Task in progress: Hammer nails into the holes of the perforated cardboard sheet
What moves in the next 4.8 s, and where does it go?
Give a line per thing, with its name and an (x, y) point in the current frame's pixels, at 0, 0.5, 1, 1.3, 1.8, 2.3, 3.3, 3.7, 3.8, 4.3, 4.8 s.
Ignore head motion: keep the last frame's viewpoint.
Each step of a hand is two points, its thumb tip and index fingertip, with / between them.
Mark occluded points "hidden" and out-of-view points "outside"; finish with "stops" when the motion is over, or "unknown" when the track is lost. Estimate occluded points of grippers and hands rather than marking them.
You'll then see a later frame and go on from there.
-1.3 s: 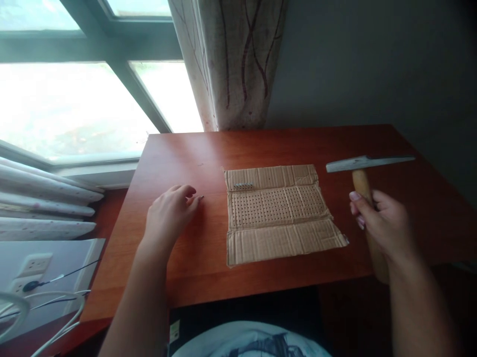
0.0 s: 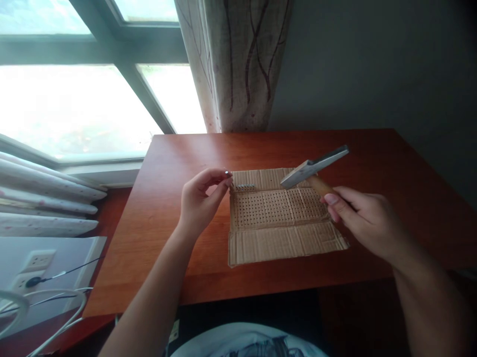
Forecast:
hammer with wooden handle: (322, 188) (308, 185) (308, 185) (308, 186) (308, 186) (308, 186) (296, 180) (267, 170) stops
right hand: (327, 196)/(337, 216) (309, 193)/(323, 211) (309, 193)/(320, 210) (308, 193)/(319, 210) (308, 194)/(320, 210) (309, 194)/(320, 211) (299, 188)/(309, 203) (270, 178)/(280, 188) (270, 176)/(280, 187) (269, 175)/(278, 186) (270, 179)/(278, 188)

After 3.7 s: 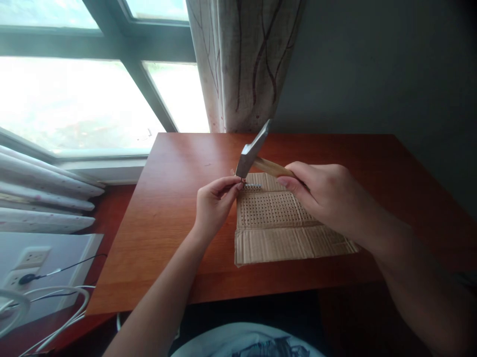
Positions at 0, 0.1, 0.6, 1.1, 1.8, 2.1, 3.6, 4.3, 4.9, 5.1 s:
hammer with wooden handle: (277, 171) (279, 168) (279, 167) (278, 170) (277, 169) (277, 169) (274, 172) (284, 168) (293, 172) (286, 172)
left hand: (243, 186)/(242, 181) (243, 186)/(243, 181) (243, 186)/(243, 182) (243, 186)/(242, 182) (243, 187)/(243, 182) (243, 186)/(243, 182) (241, 187)/(242, 186) (241, 188)/(241, 185) (248, 197)/(244, 175) (248, 198)/(241, 173)
right hand: (281, 178)/(289, 188) (281, 176)/(289, 187) (280, 175)/(287, 186) (281, 180)/(288, 188) (280, 178)/(285, 187) (279, 179)/(284, 188) (276, 180)/(282, 187) (287, 177)/(289, 187) (295, 180)/(297, 189) (288, 180)/(290, 188)

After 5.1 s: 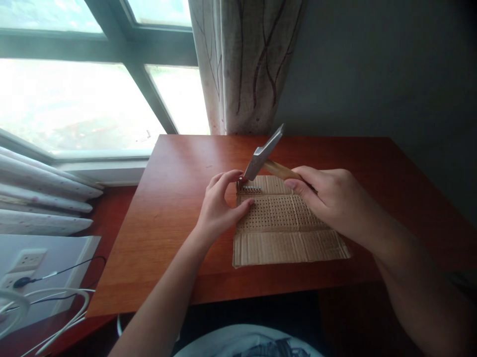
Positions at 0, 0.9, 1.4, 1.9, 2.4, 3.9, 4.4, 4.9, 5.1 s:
hammer with wooden handle: (286, 174) (270, 168) (269, 169) (265, 181) (301, 166) (322, 179) (316, 174) (310, 170) (307, 168)
left hand: (249, 199)/(243, 175) (253, 201)/(243, 176) (252, 201)/(243, 173) (252, 200)/(244, 173) (251, 198)/(241, 171) (231, 184)/(226, 173) stops
right hand: (288, 181)/(290, 189) (276, 177)/(279, 186) (275, 179)/(283, 190) (272, 187)/(278, 195) (304, 175)/(306, 183) (317, 184)/(315, 174) unknown

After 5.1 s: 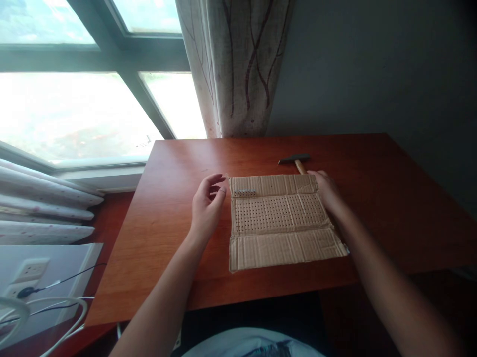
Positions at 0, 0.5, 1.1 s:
left hand: (225, 188)/(222, 178) (227, 202)/(232, 195) (244, 211)/(247, 205)
right hand: (306, 183)/(301, 176) (332, 191)/(314, 190) (310, 202)/(299, 203)

